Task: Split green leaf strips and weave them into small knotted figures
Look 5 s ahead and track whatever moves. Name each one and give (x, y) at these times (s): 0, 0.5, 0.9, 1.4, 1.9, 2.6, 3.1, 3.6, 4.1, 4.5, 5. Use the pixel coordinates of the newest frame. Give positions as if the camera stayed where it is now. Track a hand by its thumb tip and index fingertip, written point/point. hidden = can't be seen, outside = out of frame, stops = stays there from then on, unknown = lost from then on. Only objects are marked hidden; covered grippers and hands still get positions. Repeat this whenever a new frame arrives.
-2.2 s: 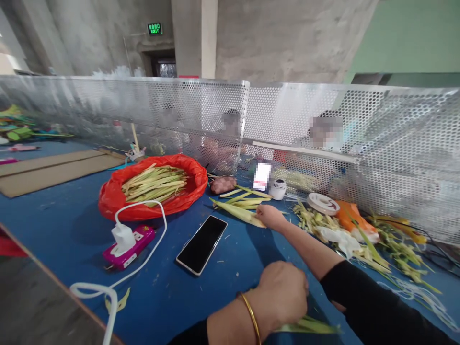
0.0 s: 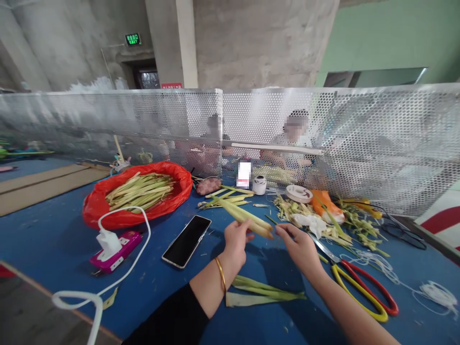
wide pale green husk leaf: (246, 217) (241, 204) stops
tapered pale green husk leaf: hidden hidden hidden (278, 217) (284, 232) (278, 232) (278, 235) (283, 239) (283, 239) (269, 231) (255, 218)
narrow pale husk strip: hidden hidden hidden hidden hidden hidden hidden hidden hidden (306, 242) (414, 206)
right hand: (277, 228)/(273, 231) (272, 231)/(268, 234) (274, 231)/(269, 233) (282, 238)/(273, 236) (287, 249)/(287, 253) (283, 257)/(284, 256) (284, 262)/(283, 262) (285, 259)/(287, 265) (286, 259)/(282, 265) (318, 250)/(323, 262) (409, 231)/(413, 243)

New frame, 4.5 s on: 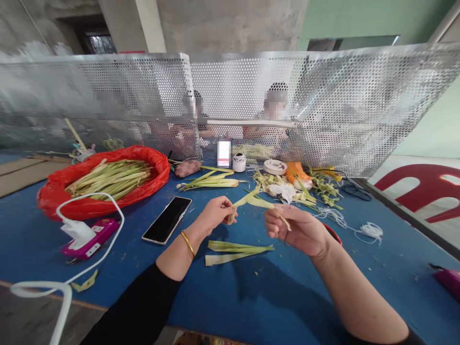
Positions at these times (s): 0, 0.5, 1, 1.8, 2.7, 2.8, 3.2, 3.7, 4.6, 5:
tapered pale green husk leaf: (241, 202) (229, 193) (235, 195) (259, 222) (247, 206) (243, 201) (237, 196) (243, 203) (259, 213) (268, 212)
narrow pale husk strip: (267, 205) (346, 162) (244, 191) (229, 189) stops
red and yellow handled scissors: (329, 231) (329, 231) (329, 231) (329, 231) (305, 225) (305, 222) (291, 221) (285, 227) (297, 225) (297, 225)
left hand: (241, 209)/(233, 210) (232, 203)/(228, 202) (239, 204)/(235, 205) (253, 216)/(257, 211) (247, 209)/(244, 214) (243, 206)/(239, 210) (236, 200)/(234, 204) (244, 206)/(240, 211) (256, 222)/(250, 222) (253, 219)/(247, 222)
right hand: (275, 209)/(280, 218) (342, 182)/(345, 192) (240, 190)/(244, 196) (268, 222)/(268, 229) (311, 228)/(306, 213) (307, 225)/(303, 209) (278, 226)/(274, 210) (269, 225)/(266, 218) (275, 211)/(272, 211) (289, 203)/(290, 207)

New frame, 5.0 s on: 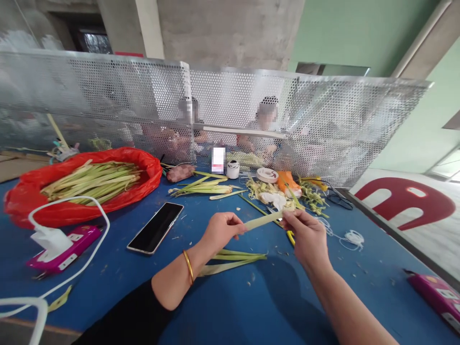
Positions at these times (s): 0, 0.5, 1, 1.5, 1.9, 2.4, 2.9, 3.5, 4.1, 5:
tapered pale green husk leaf: (262, 220) (247, 215) (238, 211) (243, 204) (254, 207) (253, 206) (257, 226) (238, 205) (220, 207) (233, 212)
crumpled white tissue: (273, 199) (273, 199) (271, 198) (234, 217) (247, 217) (248, 216) (279, 201) (239, 226) (269, 208) (290, 202)
left hand: (247, 227)/(242, 230) (249, 223)/(250, 230) (240, 225)/(240, 221) (237, 224)/(241, 219) (244, 226)/(248, 227) (241, 232)/(246, 233) (248, 239)/(247, 243) (241, 220)/(242, 220) (221, 200)/(223, 202) (242, 211)/(242, 211)
right hand: (283, 211)/(284, 215) (253, 240)/(242, 236) (276, 189)/(279, 191) (236, 219)/(241, 216) (243, 214)/(245, 214) (243, 221)/(242, 223) (276, 203)/(273, 202) (236, 221)/(233, 228) (269, 206)/(268, 211) (243, 224)/(242, 238)

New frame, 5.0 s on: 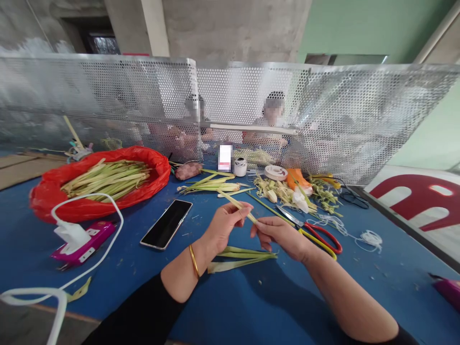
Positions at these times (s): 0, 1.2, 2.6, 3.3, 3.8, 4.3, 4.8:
tapered pale green husk leaf: (243, 210) (234, 243) hidden hidden hidden hidden hidden
bunch of green leaf strips: (241, 257) (241, 257) (254, 239) (243, 222) (238, 220) (236, 224) (252, 214)
left hand: (252, 209)/(252, 209) (231, 193)/(227, 201) (264, 226)/(258, 228) (244, 209)/(248, 207) (240, 210)/(241, 208) (239, 210)/(240, 210) (260, 218)/(261, 216)
right hand: (253, 221)/(252, 236) (253, 243)/(250, 250) (256, 227)/(264, 236) (243, 260)/(256, 238) (243, 247)/(247, 244) (244, 240)/(243, 249) (261, 232)/(255, 231)

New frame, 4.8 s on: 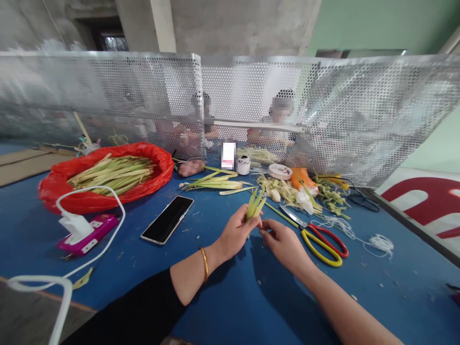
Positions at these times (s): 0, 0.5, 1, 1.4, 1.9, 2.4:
bunch of green leaf strips: (252, 211) (250, 210) (261, 228) (261, 253) (257, 268) (253, 259)
left hand: (261, 216)/(262, 215) (262, 217)/(262, 220) (264, 218)/(269, 241) (275, 227)/(278, 247) (277, 233)/(280, 241) (276, 230)/(275, 236)
right hand: (262, 230)/(256, 229) (265, 227)/(258, 224) (269, 216)/(264, 215) (278, 214)/(280, 224) (271, 226)/(275, 235) (270, 227)/(267, 231)

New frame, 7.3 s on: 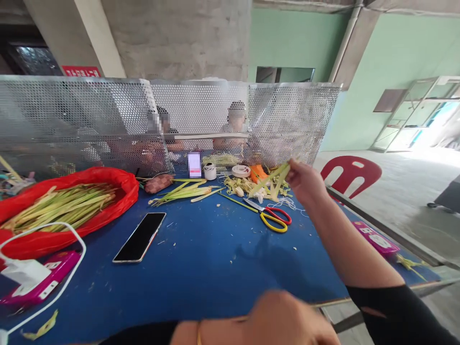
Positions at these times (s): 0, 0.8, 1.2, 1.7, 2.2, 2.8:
bunch of green leaf strips: (275, 178) (244, 225) (235, 224) (228, 224) (228, 216) (230, 210)
right hand: (287, 159)/(290, 164) (248, 202)/(249, 204) (247, 207)/(250, 208) (243, 200)/(243, 204) (310, 192)/(309, 191) (301, 196)/(305, 199)

